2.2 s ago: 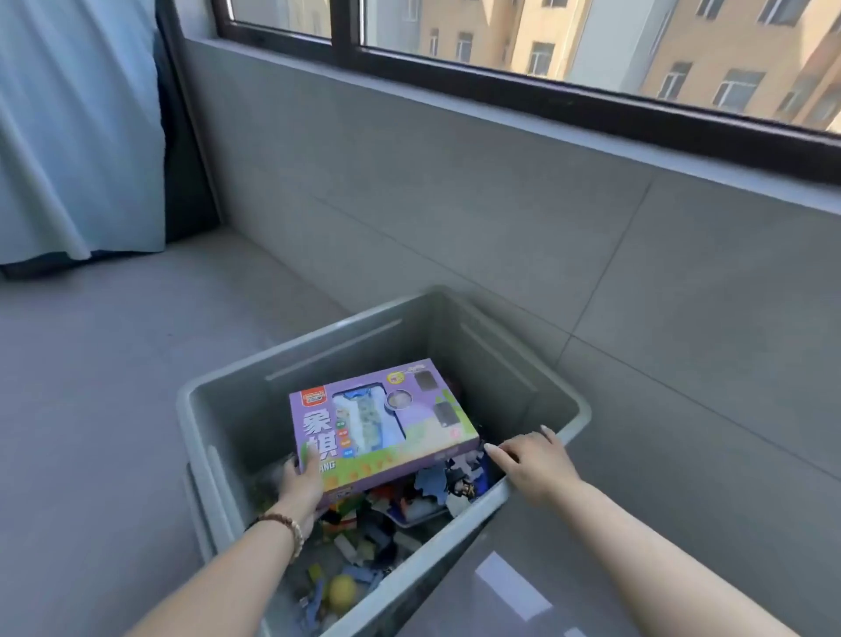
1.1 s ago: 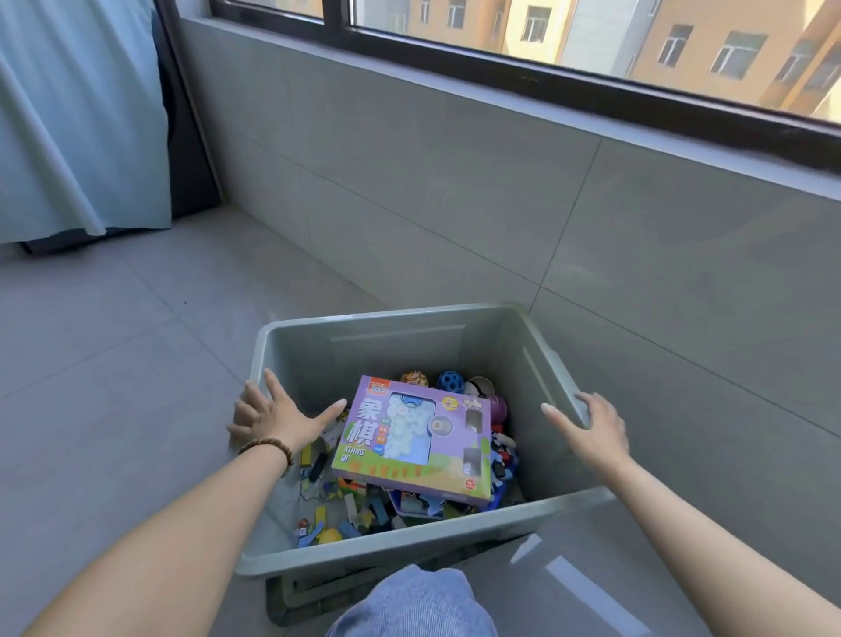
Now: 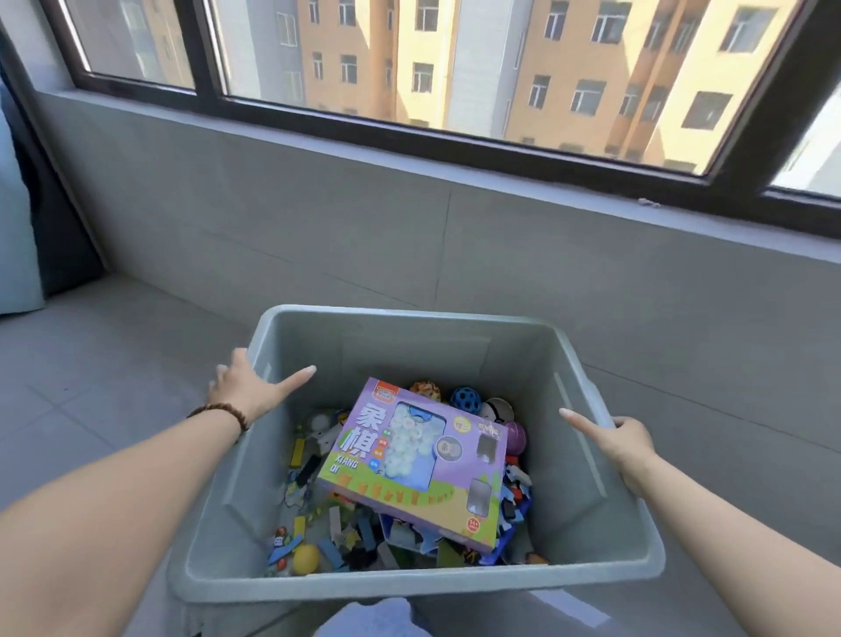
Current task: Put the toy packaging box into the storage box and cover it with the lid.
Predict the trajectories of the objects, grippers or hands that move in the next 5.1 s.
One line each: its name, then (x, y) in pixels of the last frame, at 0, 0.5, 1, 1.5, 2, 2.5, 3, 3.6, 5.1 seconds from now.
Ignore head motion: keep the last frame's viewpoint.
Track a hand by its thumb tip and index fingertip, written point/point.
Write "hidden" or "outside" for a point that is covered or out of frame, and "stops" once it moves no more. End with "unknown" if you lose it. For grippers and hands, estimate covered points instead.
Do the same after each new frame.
purple toy packaging box: (417, 462) (680, 583) outside (711, 627) stops
gray-green plastic storage box: (415, 453) (631, 568) outside outside (705, 609) stops
gray-green ribbed lid: (243, 620) (243, 620) (243, 620) (243, 620) (243, 620) (324, 533) (322, 525) (353, 472) outside
left hand: (316, 366)/(247, 354) (610, 435)/(530, 398) (673, 496)/(595, 452) (652, 494)/(587, 442) (370, 414)/(328, 401) (337, 469)/(306, 467) (358, 489)/(328, 477) (355, 420)/(324, 404) outside
right hand: (561, 408)/(590, 431) outside outside outside (506, 413)/(526, 411) (448, 500)/(472, 541) (442, 493)/(448, 527) (451, 455)/(457, 470) outside

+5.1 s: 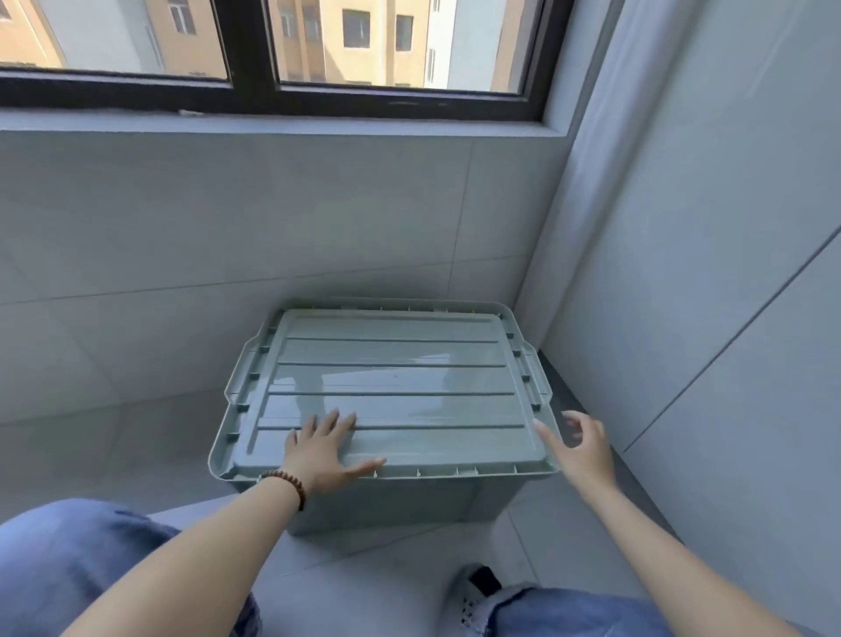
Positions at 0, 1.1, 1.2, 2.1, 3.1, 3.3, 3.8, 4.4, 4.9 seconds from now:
gray-green ribbed lid: (388, 387) (390, 302) (388, 305) (403, 310) (411, 309) (399, 346) (388, 397) (392, 395) (395, 383)
left hand: (384, 460)/(355, 411) (371, 245)/(338, 269) (363, 188)/(326, 228) (288, 6)/(275, 75) (243, 202)/(240, 250) (252, 255)/(238, 287) (282, 352)/(270, 340) (471, 370)/(454, 353) (497, 366)/(479, 348)
right hand: (532, 424)/(551, 421) (472, 273)/(488, 274) (482, 214)/(509, 217) (644, 49)/(630, 134) (592, 255)/(597, 274) (544, 306)/(560, 321) (499, 359)/(514, 349) (511, 373)/(506, 401) (516, 372)/(532, 394)

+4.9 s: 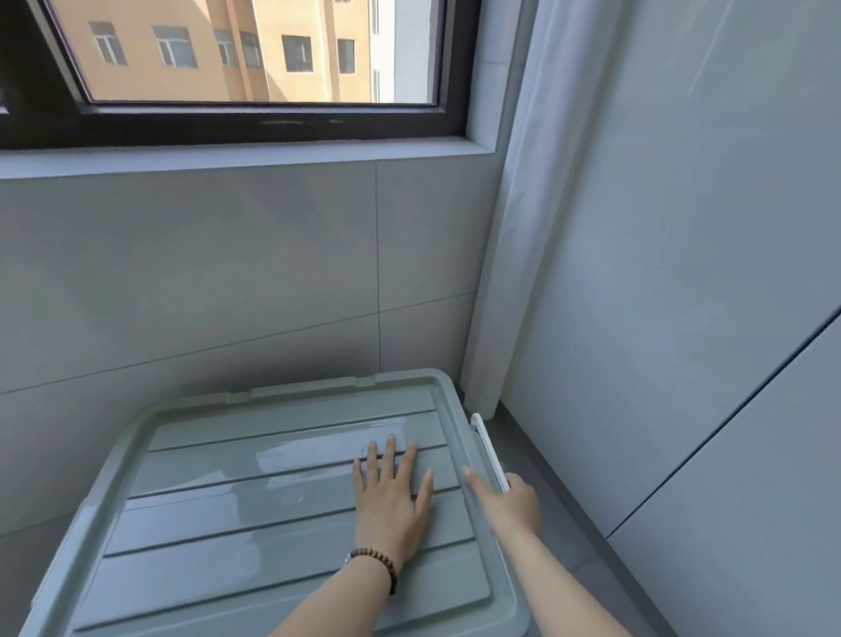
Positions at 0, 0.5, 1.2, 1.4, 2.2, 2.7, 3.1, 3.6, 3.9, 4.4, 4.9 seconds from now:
gray-green plastic storage box: outside outside outside outside outside outside outside outside outside outside (315, 576)
gray-green ribbed lid: (289, 519) (289, 519) (289, 519) (289, 519) (289, 519) (289, 519) (289, 519) (289, 519) (292, 525) (321, 526) (371, 440)
left hand: (432, 468)/(411, 434) (425, 462)/(413, 432) (401, 463)/(404, 431) (308, 468)/(309, 431) (68, 567)/(100, 580) (80, 564)/(74, 546) (75, 564)/(62, 519) (81, 560)/(73, 516) (111, 545)/(81, 530) (127, 501)/(75, 542) (177, 411)/(138, 469)
right hand: (461, 465)/(487, 482) (474, 461)/(497, 466) (457, 437)/(466, 425) (429, 421)/(458, 399) (86, 480)/(83, 472) (84, 484)/(83, 475) (42, 507)/(153, 425) (76, 498)/(150, 426) (302, 483)/(356, 413) (434, 467)/(482, 476) (472, 366)/(512, 385)

